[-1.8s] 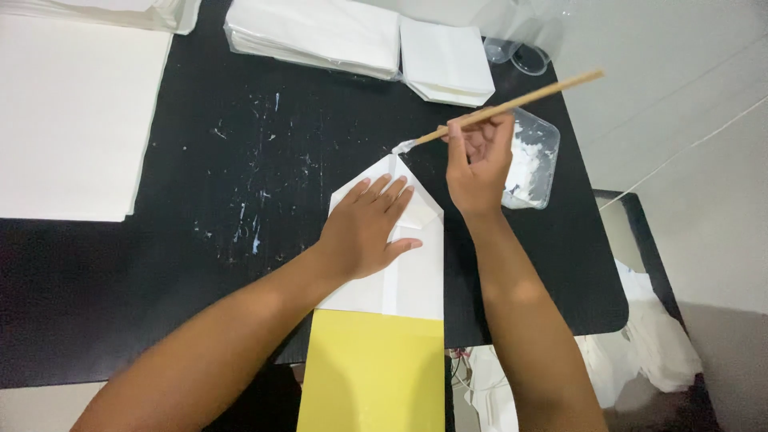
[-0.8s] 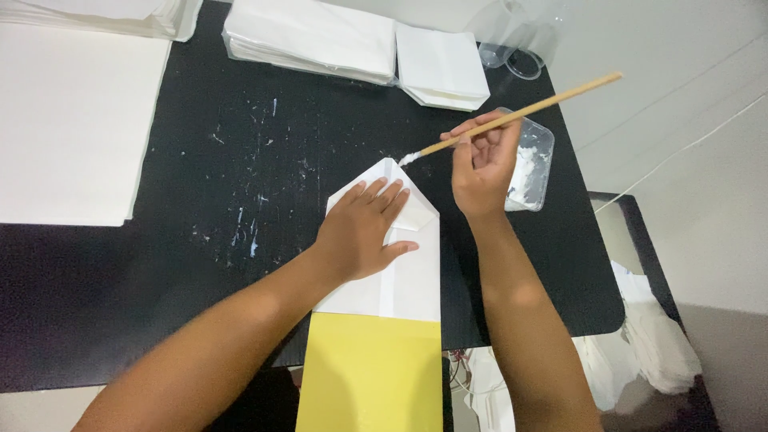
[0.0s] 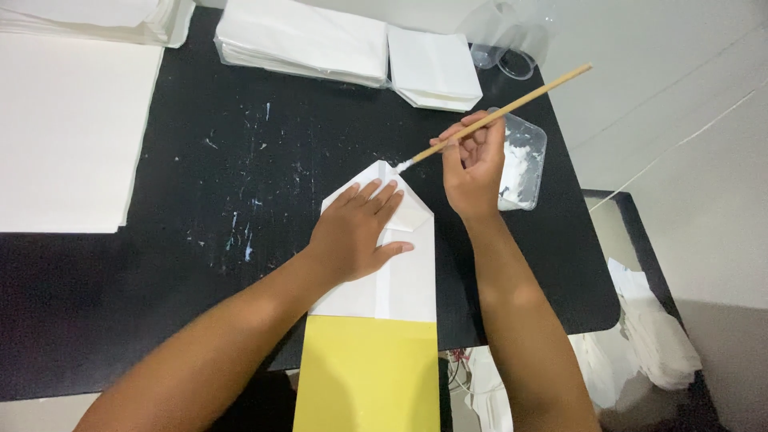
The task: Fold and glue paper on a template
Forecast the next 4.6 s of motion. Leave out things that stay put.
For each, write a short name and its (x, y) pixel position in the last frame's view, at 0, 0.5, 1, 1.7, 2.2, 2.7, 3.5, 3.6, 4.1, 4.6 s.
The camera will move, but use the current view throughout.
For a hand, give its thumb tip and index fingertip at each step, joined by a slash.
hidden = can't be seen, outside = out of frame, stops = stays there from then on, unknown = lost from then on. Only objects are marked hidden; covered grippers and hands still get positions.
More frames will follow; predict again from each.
wooden glue brush: (494, 116) (496, 115) (490, 116) (486, 117) (491, 113) (496, 114) (577, 128) (567, 131) (551, 126) (552, 127)
left hand: (410, 244)/(399, 194) (406, 236)/(398, 193) (401, 225)/(398, 192) (396, 222)/(399, 196) (396, 224)/(398, 196) (398, 224)/(398, 198) (380, 196)/(358, 157) (376, 199)/(360, 161) (380, 200)/(365, 163) (380, 205)/(366, 163)
right hand: (449, 139)/(464, 122) (452, 141)/(466, 123) (446, 139)/(459, 122) (444, 140)/(457, 124) (449, 131)/(466, 119) (456, 135)/(465, 114) (557, 128)/(567, 118) (548, 132)/(558, 125) (543, 130)/(548, 129) (401, 170)/(407, 129)

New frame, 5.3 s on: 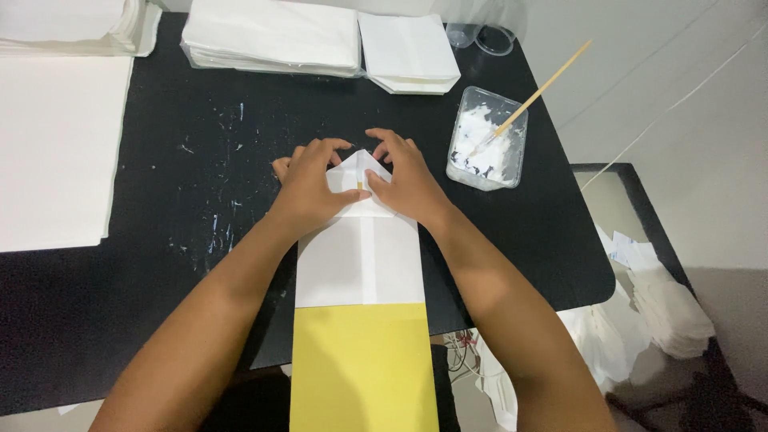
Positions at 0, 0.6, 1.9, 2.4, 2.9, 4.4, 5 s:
yellow cardboard template: (362, 341) (363, 340) (363, 334) (365, 323) (365, 324) (367, 324) (365, 316)
left hand: (358, 197)/(348, 148) (362, 196)/(352, 167) (352, 212)/(347, 185) (349, 205)/(346, 183) (348, 206)/(343, 177) (349, 210)/(347, 186) (350, 204)/(342, 178)
right hand: (371, 177)/(370, 135) (375, 205)/(369, 161) (372, 209)/(367, 191) (370, 196)/(363, 188) (380, 180)/(373, 174) (378, 188)/(375, 186) (378, 189)/(367, 185)

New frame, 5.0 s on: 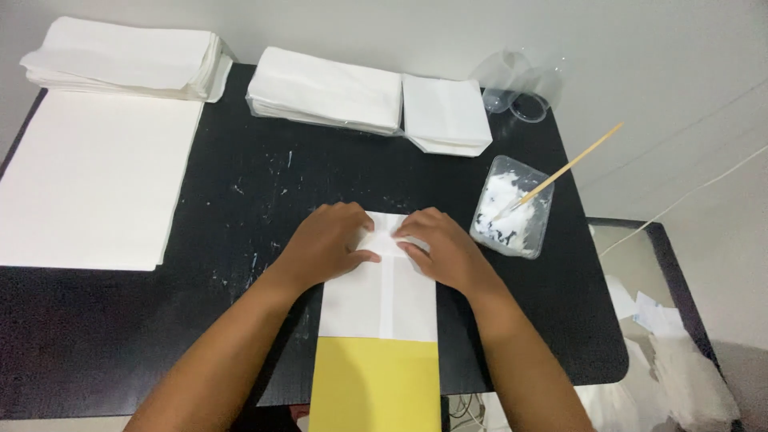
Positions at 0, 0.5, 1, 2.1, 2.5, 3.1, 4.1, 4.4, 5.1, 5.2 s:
folded white paper bag: (380, 277) (378, 268) (378, 270) (379, 291) (391, 280) (419, 211) (443, 209) (511, 138) (443, 108) (438, 112)
yellow cardboard template: (377, 366) (378, 357) (376, 359) (367, 381) (368, 374) (311, 247) (251, 245) (235, 255) (304, 290) (312, 294)
left hand: (375, 257)/(371, 231) (372, 253)/(370, 229) (366, 250)/(369, 208) (372, 235)/(366, 215) (378, 222)/(375, 206) (240, 278)/(242, 242) (112, 252)/(106, 220) (125, 284)/(122, 269) (248, 383)/(248, 348) (257, 388)/(252, 361)
right hand: (403, 245)/(392, 238) (389, 252)/(386, 223) (393, 247)/(397, 223) (405, 232)/(420, 223) (421, 219)/(418, 200) (508, 194)/(518, 194) (521, 205)/(527, 205) (589, 162)/(583, 150) (449, 137)/(469, 129) (449, 137)/(455, 133)

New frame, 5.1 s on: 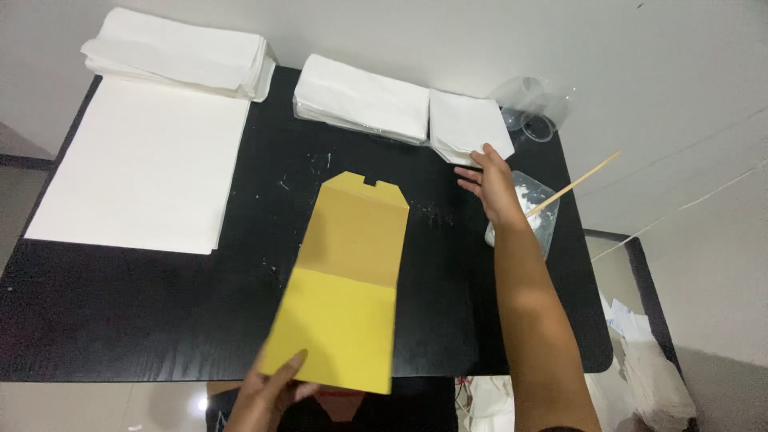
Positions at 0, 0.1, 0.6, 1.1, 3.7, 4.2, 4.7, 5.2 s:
yellow cardboard template: (344, 280) (351, 284) (358, 287) stops
white paper sheet: (144, 162) (144, 162) (144, 162) (141, 168) (139, 162) (132, 161) (138, 150) (107, 156)
left hand: (299, 357)/(291, 328) (307, 362)/(293, 340) (238, 289)/(225, 250) (200, 249)/(193, 218) (178, 191)/(175, 184) (185, 203)/(190, 197) (163, 193)/(169, 189) (101, 208)/(110, 209)
right hand: (474, 152)/(488, 145) (474, 152)/(476, 147) (396, 201)/(391, 190) (388, 218)/(379, 208) (317, 426)/(309, 394) (235, 126)/(225, 94) (235, 98)/(226, 73) (235, 93)/(230, 75)

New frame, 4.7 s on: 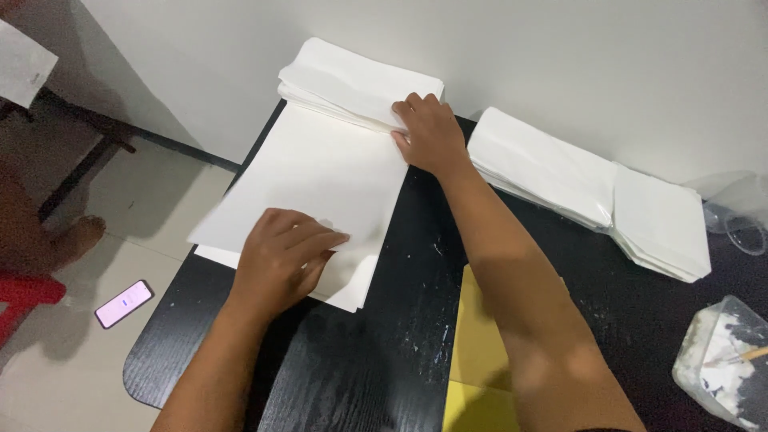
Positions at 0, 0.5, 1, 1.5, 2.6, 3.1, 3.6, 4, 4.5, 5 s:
yellow cardboard template: (482, 382) (482, 382) (482, 382) (482, 382) (482, 382) (482, 382) (482, 382) outside (270, 253) (477, 368)
white paper sheet: (314, 186) (297, 197) (343, 291) outside outside (539, 357) (545, 361) (536, 346) (550, 316) (582, 343)
left hand: (335, 242)/(343, 239) (294, 263)/(299, 263) (354, 389)/(351, 404) outside (476, 386)/(467, 388) (467, 252)/(466, 257) (456, 241)/(465, 242) (425, 215)/(430, 212) (217, 187)/(230, 158) (482, 224)/(489, 224)
right hand: (397, 136)/(397, 111) (400, 132)/(399, 113) (405, 281)/(394, 249) outside outside (611, 396)/(615, 369) (607, 397)/(608, 364) (600, 393)/(604, 358) (597, 370)/(602, 336) (606, 360)/(606, 333)

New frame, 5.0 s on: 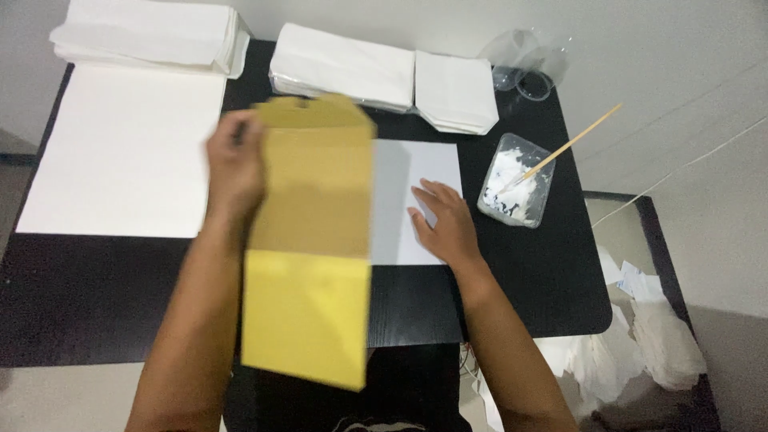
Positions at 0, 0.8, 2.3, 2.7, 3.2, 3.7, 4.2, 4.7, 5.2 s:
yellow cardboard template: (310, 246) (365, 248) (366, 249) (365, 250) (365, 251) (365, 251) (366, 252) (360, 254) (356, 254)
white paper sheet: (390, 202) (362, 133) (363, 136) (363, 136) (359, 136) (359, 135) (302, 172) stops
left hand: (255, 121)/(259, 119) (332, 153)/(333, 155) (337, 163)/(335, 149) (377, 202)/(372, 165) (376, 203)/(371, 165) (375, 203)/(370, 164) (376, 204)/(369, 166) (363, 178)/(363, 160) (380, 181)/(369, 175)
right hand: (414, 210)/(413, 191) (425, 195)/(420, 176) (411, 203)/(421, 177) (414, 200)/(422, 176) (422, 200)/(437, 179) (454, 198)/(467, 171) (406, 189)/(407, 154) (357, 205)/(364, 178) (366, 272)/(389, 226)

